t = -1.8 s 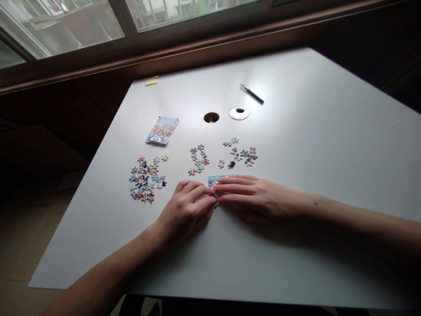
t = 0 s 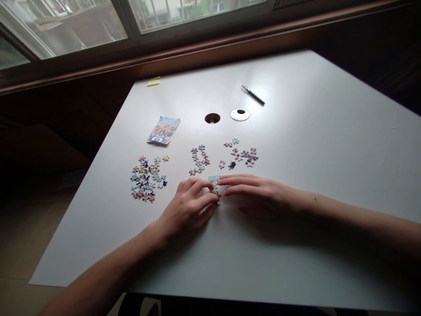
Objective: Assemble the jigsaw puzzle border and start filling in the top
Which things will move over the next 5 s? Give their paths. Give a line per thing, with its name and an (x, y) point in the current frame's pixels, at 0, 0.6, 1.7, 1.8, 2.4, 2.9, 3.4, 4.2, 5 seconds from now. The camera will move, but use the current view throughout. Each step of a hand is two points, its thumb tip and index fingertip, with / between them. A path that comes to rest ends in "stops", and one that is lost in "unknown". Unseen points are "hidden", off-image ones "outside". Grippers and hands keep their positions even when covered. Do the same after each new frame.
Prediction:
pastel multicolored puzzle piece: (193, 173) (193, 173) (193, 173) (193, 173) (193, 173) (193, 173) (195, 184) stops
left hand: (212, 204)/(218, 202) (211, 204)/(215, 190) (208, 200)/(214, 189) (205, 198)/(210, 191) (185, 201)/(184, 202) (183, 189)/(188, 192) (191, 186)/(195, 183) (191, 183)/(191, 185) (191, 184)/(196, 183)
right hand: (244, 209)/(224, 195) (242, 178)/(238, 180) (243, 181)/(234, 179) (244, 181)/(237, 179) (250, 177)/(255, 182) (250, 178)/(255, 183) (250, 179)/(256, 182) (250, 179)/(256, 182) (258, 189)/(267, 189)

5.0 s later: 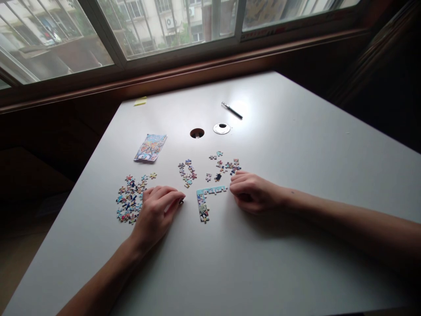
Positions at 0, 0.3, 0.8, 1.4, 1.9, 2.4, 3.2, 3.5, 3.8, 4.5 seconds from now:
red and orange puzzle piece: (236, 162) (236, 162) (236, 162) (236, 161) (234, 161) (231, 168) (226, 180) (225, 213) stops
right hand: (243, 199)/(250, 199) (243, 199)/(250, 199) (236, 189)/(248, 192) (241, 161)/(234, 162) (235, 164)/(231, 159) (234, 170)/(227, 166) (232, 186)/(231, 179) (234, 218)/(231, 217) (239, 210)/(237, 212) (235, 214)/(229, 213)

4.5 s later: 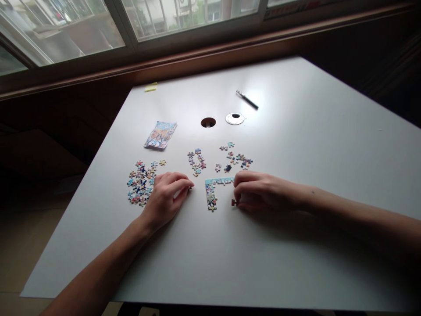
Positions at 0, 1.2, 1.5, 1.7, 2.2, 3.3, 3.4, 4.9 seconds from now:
pastel multicolored puzzle piece: (190, 188) (190, 188) (190, 186) (190, 185) (190, 183) (193, 186) (193, 186) (194, 177)
right hand: (243, 205)/(238, 203) (251, 157)/(245, 158) stops

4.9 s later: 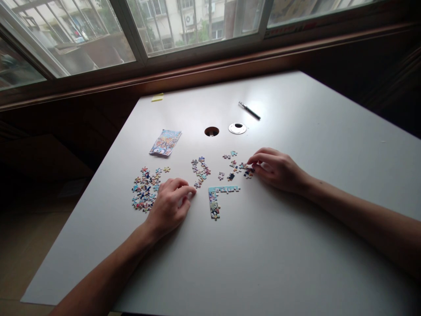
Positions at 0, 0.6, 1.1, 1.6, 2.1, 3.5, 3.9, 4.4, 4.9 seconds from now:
blue and lilac puzzle piece: (195, 169) (195, 169) (195, 169) (195, 169) (189, 187) (218, 221) stops
left hand: (186, 197)/(197, 193) (186, 198)/(199, 190) (187, 198)/(197, 191) (189, 197)/(198, 189) (188, 190)/(190, 182) (213, 222)/(216, 219) (213, 221)/(215, 221) stops
right hand: (255, 166)/(249, 167) (254, 167)/(248, 167) (254, 167)/(248, 167) (254, 167)/(248, 167) (254, 167)/(248, 167) (240, 226)/(221, 217) (242, 228)/(220, 220) (242, 229)/(221, 223) (242, 229)/(223, 224)

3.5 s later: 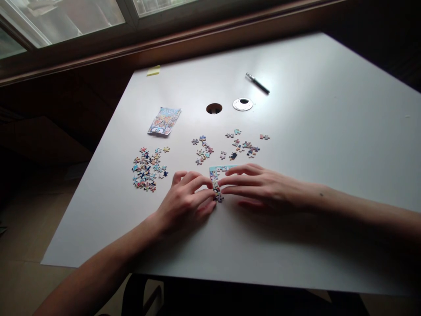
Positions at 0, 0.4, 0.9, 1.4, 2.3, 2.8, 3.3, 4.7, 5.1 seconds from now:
blue and lilac puzzle piece: (219, 198) (217, 197) (218, 198) (218, 199) (195, 165) (197, 158) hidden hidden hidden
red and green puzzle piece: hidden hidden hidden hidden hidden hidden hidden (237, 177) (232, 212)
left hand: (213, 199)/(216, 197) (213, 199)/(215, 198) (213, 200)/(214, 200) (213, 200)/(214, 200) (188, 174)/(194, 174) (188, 173)/(200, 165) (187, 175)/(200, 162) (201, 186)/(211, 180) (228, 217)/(234, 224)
right hand: (241, 202)/(222, 194) (242, 204)/(221, 197) (242, 205)/(222, 200) (242, 206)/(223, 201) (242, 205)/(227, 201) (243, 205)/(227, 203) (251, 151)/(238, 146) (245, 180)/(237, 180) (241, 216)/(240, 216)

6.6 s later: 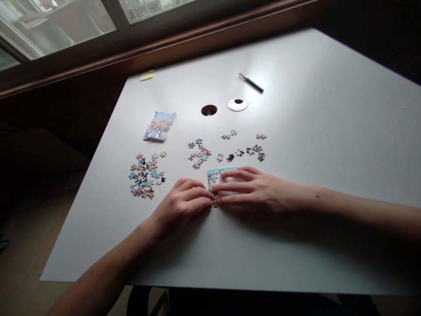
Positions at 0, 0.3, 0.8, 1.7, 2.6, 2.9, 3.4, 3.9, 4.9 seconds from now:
dark blue puzzle piece: (257, 148) (257, 148) (257, 148) (257, 148) (249, 149) (249, 148) (250, 148) (249, 145) (248, 144)
left hand: (209, 206)/(214, 205) (210, 205)/(213, 205) (210, 206)/(213, 207) (209, 202)/(217, 186) (205, 196)/(210, 191) (201, 194)/(208, 194) (202, 194)/(208, 195) (202, 194)/(208, 195) (195, 185)/(205, 172)
right hand: (240, 211)/(218, 204) (240, 210)/(218, 204) (240, 210)/(219, 203) (241, 209)/(219, 201) (254, 151)/(249, 148) (254, 151)/(252, 149) (256, 152)/(255, 150) (253, 150)/(245, 146) (251, 149)/(244, 144)

